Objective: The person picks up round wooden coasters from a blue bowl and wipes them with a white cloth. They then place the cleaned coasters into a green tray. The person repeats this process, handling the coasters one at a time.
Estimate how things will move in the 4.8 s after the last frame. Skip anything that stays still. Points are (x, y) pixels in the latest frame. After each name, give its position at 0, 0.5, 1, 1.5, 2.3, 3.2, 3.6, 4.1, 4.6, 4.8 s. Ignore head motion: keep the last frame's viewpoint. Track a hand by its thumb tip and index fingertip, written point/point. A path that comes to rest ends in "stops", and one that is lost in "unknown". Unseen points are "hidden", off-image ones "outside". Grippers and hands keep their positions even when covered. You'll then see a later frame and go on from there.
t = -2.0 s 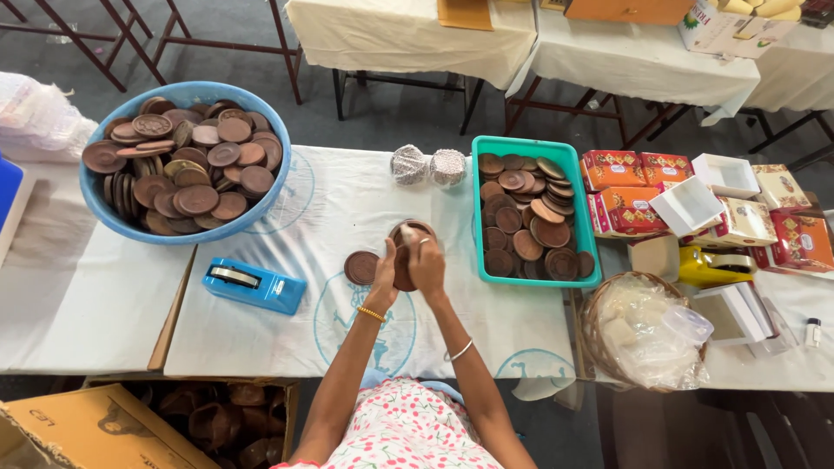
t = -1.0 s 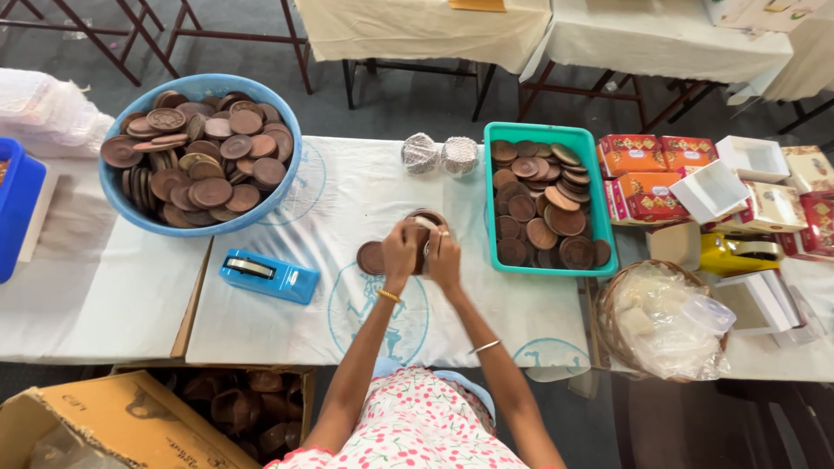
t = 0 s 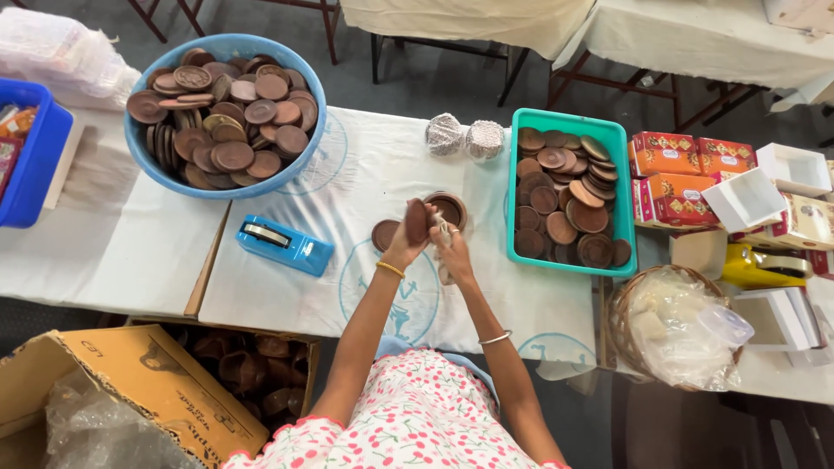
white cloth: (443, 237) (446, 258) (462, 235) (452, 221) (475, 249) (421, 214) (427, 224) (420, 229) (419, 212) (424, 216)
round brown wooden coaster: (416, 223) (434, 221) (438, 206) (438, 206) (438, 206) (438, 206) (438, 206) (438, 206) (438, 206) hidden
round brown wooden coaster: (387, 234) (387, 234) (387, 234) (387, 234) (389, 227) (422, 246) (429, 251) (417, 242) stops
left hand: (414, 203)/(430, 203) (422, 222)/(426, 217) (395, 234)/(397, 229) (386, 241)/(383, 233) (390, 244)/(389, 222) (416, 235)/(427, 241) (426, 245)/(435, 248) (402, 233)/(413, 232) (397, 228)/(413, 234) (393, 222)/(422, 221)
right hand: (436, 229)/(438, 226) (439, 241)/(436, 242) (452, 219)/(474, 215) (448, 223)/(453, 213) (491, 233)/(478, 232) (414, 238)/(416, 213) (426, 219)/(430, 220) (416, 241)/(418, 219) (409, 231)/(410, 209) (423, 227)/(431, 208)

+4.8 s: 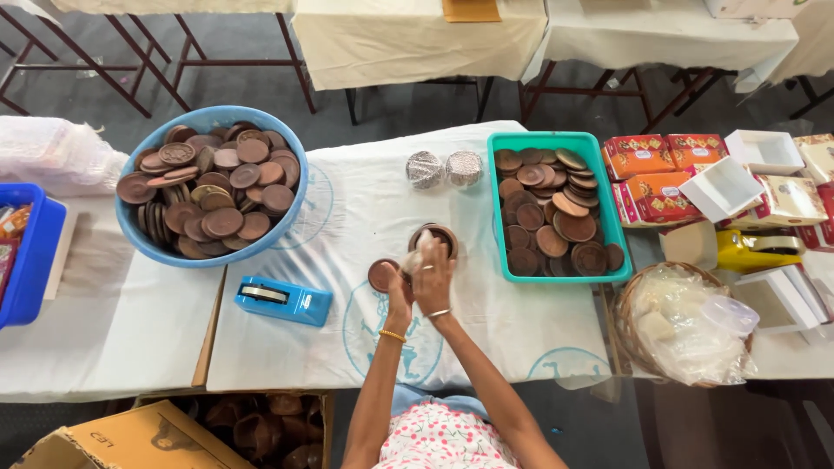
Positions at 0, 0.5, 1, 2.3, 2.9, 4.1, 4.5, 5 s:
white cloth: (418, 253) (411, 254) (415, 250) (439, 245) (424, 244) (413, 261) (402, 266) (397, 274)
round brown wooden coaster: (407, 285) (410, 280) (410, 275) (418, 259) (417, 261) (410, 267) (416, 266) (402, 264)
left hand: (389, 263)/(417, 256) (388, 260)/(411, 252) (401, 251)/(421, 251) (400, 253)/(412, 248) (380, 246)/(416, 226) (394, 244)/(417, 230) (398, 252)/(422, 237) (384, 252)/(406, 237)
right hand: (419, 264)/(424, 243) (408, 270)/(407, 245) (416, 262)/(423, 237) (440, 243)/(444, 235) (430, 250)/(438, 243) (419, 277)/(411, 262) (412, 281)/(401, 264) (405, 290)/(397, 275)

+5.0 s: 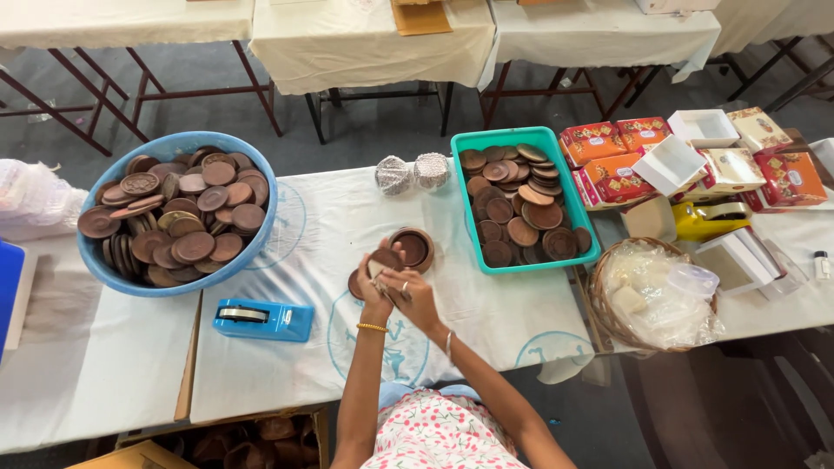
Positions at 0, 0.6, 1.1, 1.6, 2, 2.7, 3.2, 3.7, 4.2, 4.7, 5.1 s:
white cloth: (379, 272) (374, 274) (398, 264) (405, 251) (405, 241) (401, 243) (397, 258) (398, 270) (395, 260) (444, 310) (445, 312)
round brown wooden coaster: (384, 264) (380, 266) (385, 271) (397, 270) (396, 269) (395, 268) (403, 254) (395, 261) (402, 261) (398, 258) (406, 249)
left hand: (366, 255)/(386, 238) (360, 257)/(379, 239) (368, 257)/(394, 247) (383, 253)/(400, 243) (384, 247)/(407, 234) (381, 249)/(403, 237) (381, 241)/(405, 227) (381, 246)/(403, 231) (384, 250)/(410, 237) (391, 244)/(393, 246) (401, 254)/(391, 243)
right hand: (389, 287)/(380, 273) (388, 290)/(374, 275) (402, 286)/(390, 270) (409, 263)/(403, 244) (411, 267)/(401, 249) (409, 262)/(394, 244) (406, 280)/(392, 264) (410, 291)/(395, 284) (409, 284)/(393, 272) (446, 312)/(440, 301) (447, 313)/(443, 302)

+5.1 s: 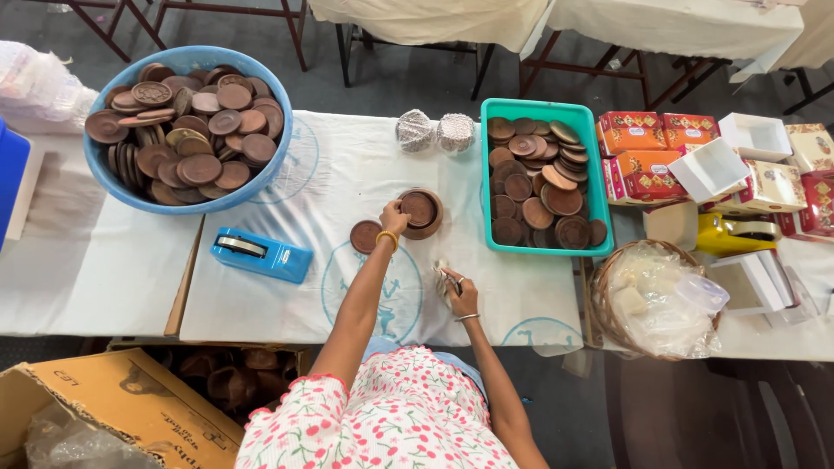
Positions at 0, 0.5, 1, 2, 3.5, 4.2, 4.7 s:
white cloth: (444, 278) (445, 278) (447, 280) (447, 285) (561, 253) (450, 223) (426, 225)
round brown wooden coaster: (417, 208) (420, 209) (423, 210) (423, 214) (479, 259) stops
dark wooden coaster: hidden hidden hidden hidden (576, 237) (438, 209) (426, 210)
left hand: (410, 213)/(402, 200) (409, 221)/(410, 208) (414, 240)/(419, 211) (424, 230)/(417, 209) (420, 297)/(430, 286) (391, 282)/(394, 268) (393, 287)/(397, 276)
right hand: (447, 279)/(445, 267) (447, 280)/(446, 267) (449, 280)/(449, 267) (449, 286)/(448, 273) (554, 245)/(595, 230) (433, 228)/(450, 197) (417, 227)/(430, 206)

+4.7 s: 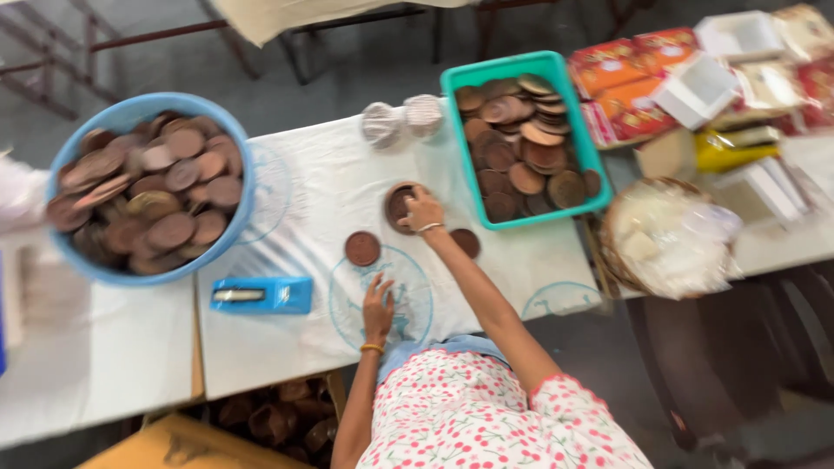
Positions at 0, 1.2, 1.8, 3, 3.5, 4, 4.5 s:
white cloth: (408, 219) (429, 209) (535, 203) (526, 178) (527, 194) (533, 204) (586, 177)
dark wooden coaster: (404, 205) (416, 194) (529, 185) hidden hidden hidden hidden
large carved wooden coaster: (566, 190) (566, 190) (566, 190) (525, 172) (527, 173) (578, 191) (578, 191)
small dark wooden coaster: (590, 184) (590, 184) (590, 184) (590, 184) (590, 184) (589, 174) (589, 164)
right hand: (399, 224)/(407, 199) (423, 190)/(438, 181) (538, 183)/(559, 193) (519, 180)/(524, 175) (539, 175)/(550, 177) (526, 204)/(530, 184) (582, 164)/(594, 162)

